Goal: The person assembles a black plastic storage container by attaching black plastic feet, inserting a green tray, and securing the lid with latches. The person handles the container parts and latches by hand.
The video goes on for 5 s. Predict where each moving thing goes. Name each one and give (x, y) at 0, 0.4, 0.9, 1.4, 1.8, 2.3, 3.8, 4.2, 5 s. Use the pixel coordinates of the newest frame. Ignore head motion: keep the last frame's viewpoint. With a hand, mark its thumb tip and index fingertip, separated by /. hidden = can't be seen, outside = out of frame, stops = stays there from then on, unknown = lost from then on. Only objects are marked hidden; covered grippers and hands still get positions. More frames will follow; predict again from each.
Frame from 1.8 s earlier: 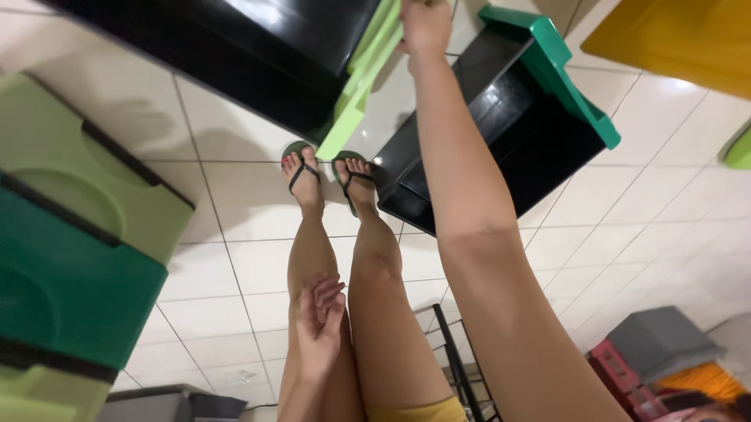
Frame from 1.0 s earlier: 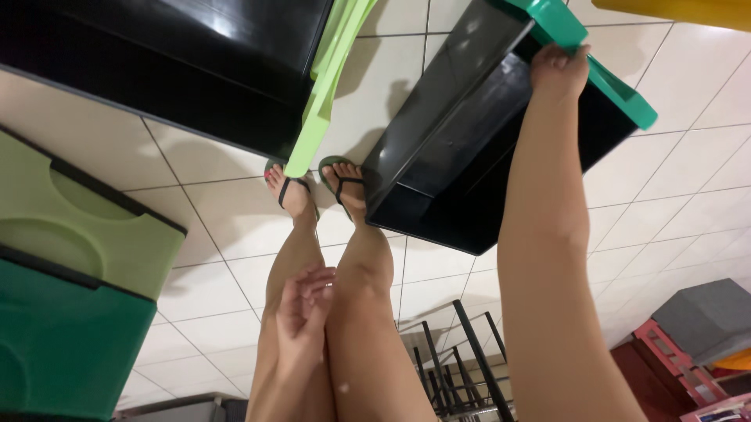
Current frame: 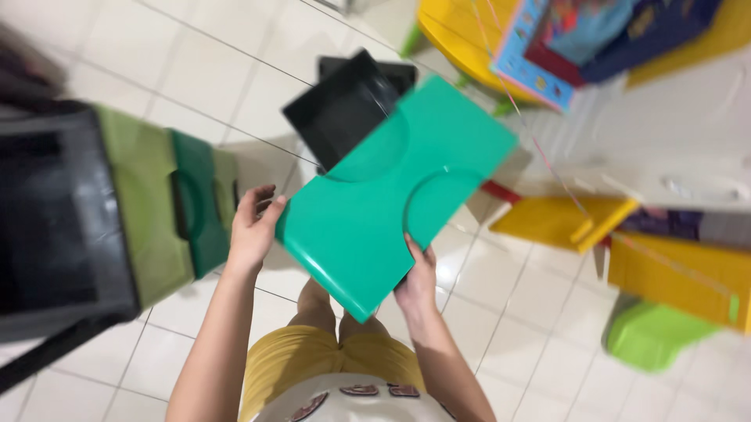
black drawer with teal-green front: (387, 199) (309, 197) (290, 278) outside outside outside outside outside outside
left hand: (280, 202)/(272, 191) (210, 296)/(126, 285) (280, 413)/(264, 397) outside outside (131, 367)/(89, 392) (69, 309)/(7, 382) (64, 320)/(19, 374) (65, 331)/(29, 404)
right hand: (408, 237)/(404, 226) (352, 283)/(347, 273) (415, 342)/(417, 328) (351, 342)/(337, 338) (151, 276)/(114, 290) (32, 193)/outside outside outside outside

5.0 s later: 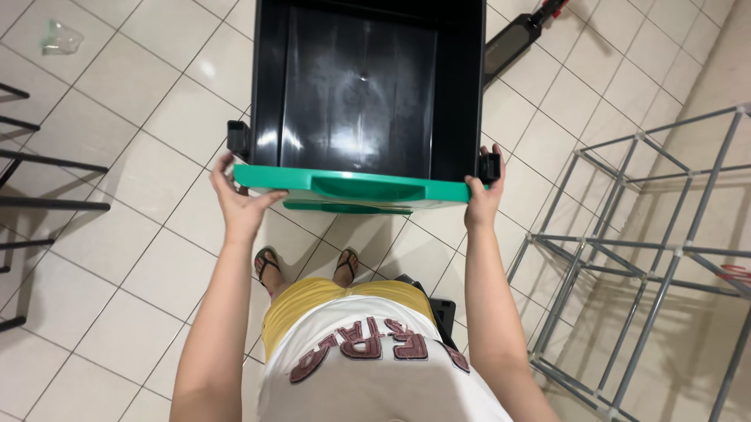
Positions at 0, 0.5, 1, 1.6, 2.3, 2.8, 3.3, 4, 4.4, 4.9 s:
black drawer with teal-green front: (364, 94) (365, 112) (364, 136) (361, 158) (363, 148) (368, 136) (361, 112) (359, 86) (353, 87) (365, 95)
left hand: (286, 192)/(228, 153) (293, 183)/(254, 128) (319, 192)/(289, 138) (302, 188)/(290, 143) (302, 178)/(291, 137) (302, 183)/(266, 126) (285, 186)/(281, 150) (283, 178)/(284, 132) (281, 166)/(234, 93) (270, 169)/(232, 88)
right hand: (469, 180)/(495, 146) (497, 167)/(498, 155) (416, 178)/(433, 151) (412, 186)/(427, 151) (411, 177)/(427, 143) (437, 182)/(474, 156) (375, 201)/(350, 194) (461, 196)/(449, 193) (469, 162)/(492, 149) (466, 164)/(487, 152)

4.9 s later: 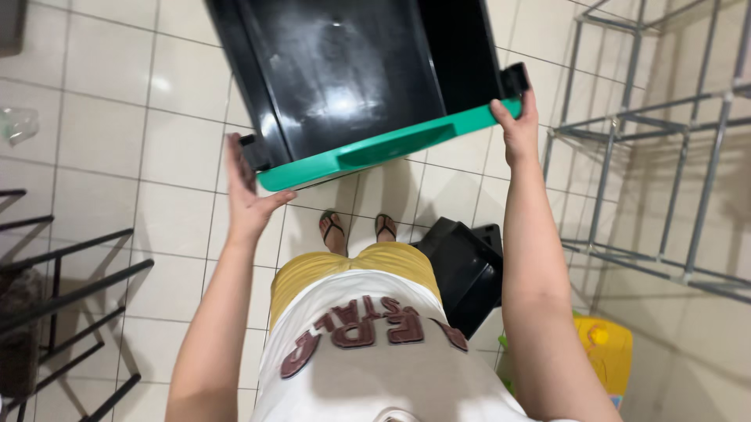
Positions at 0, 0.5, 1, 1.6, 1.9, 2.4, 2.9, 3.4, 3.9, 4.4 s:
black drawer with lime-green front: (460, 275) (460, 275) (460, 275) (460, 275) (460, 275) (460, 275) (460, 275) (460, 275) (460, 275) (441, 284)
black drawer with teal-green front: (352, 64) (337, 54) (336, 58) (341, 79) (339, 86) (300, 74) stops
left hand: (300, 193)/(232, 132) (271, 180)/(241, 140) (226, 134)/(237, 135) outside outside outside unknown
right hand: (491, 104)/(509, 81) (474, 112)/(484, 107) (520, 91)/(494, 105) outside outside outside (453, 176)/(496, 165) (415, 298)/(446, 299) (406, 348)/(421, 357) (406, 321)/(401, 330)

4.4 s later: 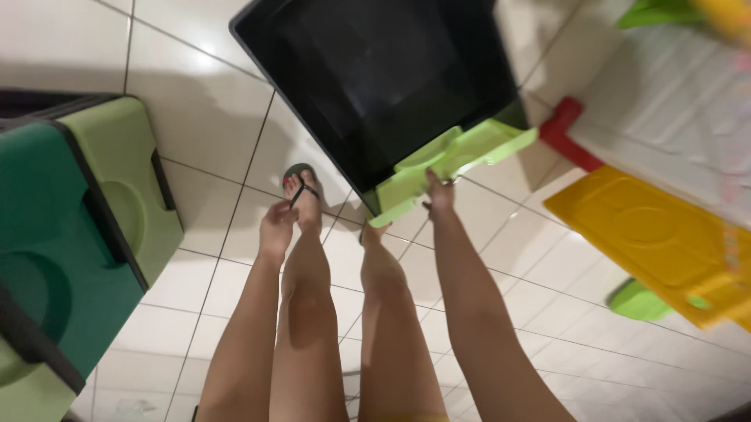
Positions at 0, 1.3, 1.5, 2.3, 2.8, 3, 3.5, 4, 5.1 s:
black drawer with lime-green front: (387, 94) (483, 232) (488, 235) (419, 73) (412, 59) stops
black rectangular plastic frame: hidden (373, 59) (316, 30) (15, 161) hidden hidden hidden hidden hidden
left hand: (293, 210)/(292, 200) (310, 98)/(278, 84) (241, 125)/(194, 108) (98, 329)/(40, 354) outside outside outside outside outside
right hand: (428, 172)/(443, 174) (511, 328)/(515, 314) (511, 325)/(512, 314) (436, 158)/(438, 158) (396, 189)/(407, 151) (401, 246)/(418, 177) unknown

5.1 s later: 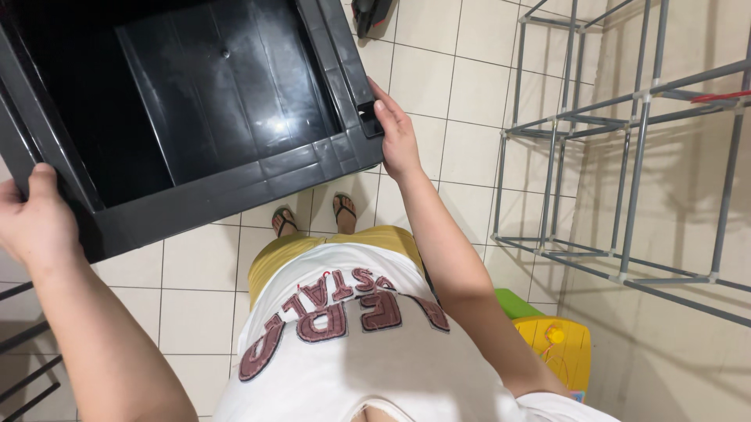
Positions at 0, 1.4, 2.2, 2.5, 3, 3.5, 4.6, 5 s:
black rectangular plastic frame: (188, 76) (194, 85) (202, 92) (207, 92) (219, 77) (219, 84) (228, 89) (234, 91)
left hand: (41, 170)/(43, 175) (344, 181)/(337, 127) (338, 195)/(351, 122) (336, 194)/(350, 122) (369, 188)/(353, 118) (378, 178)/(355, 105) (375, 175)/(347, 106) (380, 176)/(354, 110)
right hand: (376, 105)/(366, 84) (392, 122)/(380, 97) (384, 147)/(367, 119) (376, 159)/(363, 121) (372, 156)/(362, 122) (372, 158)/(367, 123) (378, 157)/(362, 127) (369, 157)/(366, 127)

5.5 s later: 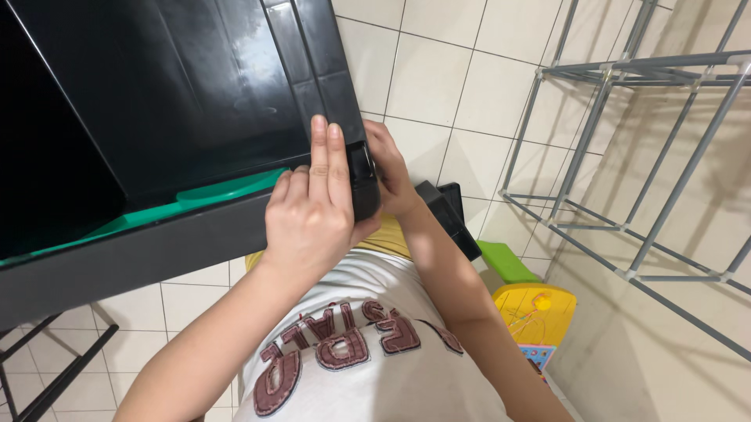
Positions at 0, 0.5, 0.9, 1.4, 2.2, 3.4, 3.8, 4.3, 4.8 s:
black rectangular plastic frame: (141, 100) (152, 101) (157, 102) (141, 93) (52, 26) (66, 25) (125, 60) (133, 71) (138, 45)
left hand: (364, 226)/(329, 135) (374, 207)/(336, 133) (373, 203)/(340, 128) (372, 203)/(335, 127) (370, 229)/(310, 115) (363, 62)/(299, 48) (369, 71)/(300, 43) (351, 77)/(286, 57) (358, 62)/(294, 40)
right hand: (358, 165)/(348, 127) (361, 161)/(357, 118) (360, 166)/(354, 124) (360, 164)/(350, 123) (359, 171)/(353, 122) (350, 172)/(348, 124) (355, 171)/(346, 128) (354, 173)/(345, 128) (375, 173)/(353, 127)

